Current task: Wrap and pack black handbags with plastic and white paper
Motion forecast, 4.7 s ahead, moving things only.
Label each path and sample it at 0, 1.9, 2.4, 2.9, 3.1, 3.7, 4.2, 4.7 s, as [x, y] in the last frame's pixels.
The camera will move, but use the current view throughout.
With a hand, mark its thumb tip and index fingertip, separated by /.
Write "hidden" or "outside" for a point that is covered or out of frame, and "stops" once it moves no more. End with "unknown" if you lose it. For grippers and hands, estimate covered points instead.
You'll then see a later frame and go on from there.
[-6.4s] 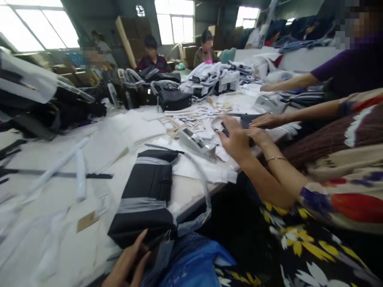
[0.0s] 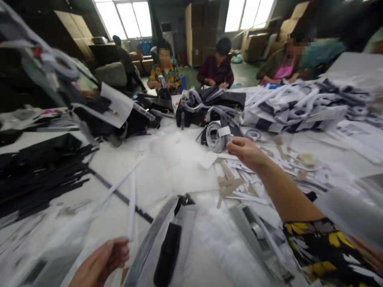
black handbag with wrapped bands: [171, 247] outside outside outside outside outside outside outside
coiled strap in plastic: [215, 136] outside outside outside outside outside outside outside
cardboard strip: hidden hidden [227, 192] [236, 186] outside outside outside outside
right hand: [227, 145]/[221, 147] [248, 220]/[242, 213] [229, 182]/[230, 182] [234, 190]/[230, 187] outside outside outside unknown

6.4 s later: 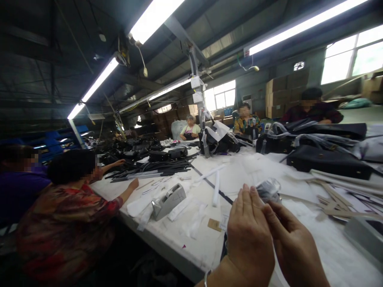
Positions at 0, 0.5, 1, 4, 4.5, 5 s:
black handbag with wrapped bands: [267, 241] [275, 247] [280, 238] hidden hidden hidden
coiled strap in plastic: [268, 192] [272, 201] [269, 201] hidden [271, 206] [280, 210]
cardboard strip: [261, 202] [262, 203] [259, 201] hidden [267, 208] [274, 216]
left hand: [257, 212]/[254, 188] [271, 207]/[260, 195] [271, 205]/[260, 196] unknown
right hand: [261, 208]/[259, 199] [278, 208]/[270, 205] outside unknown

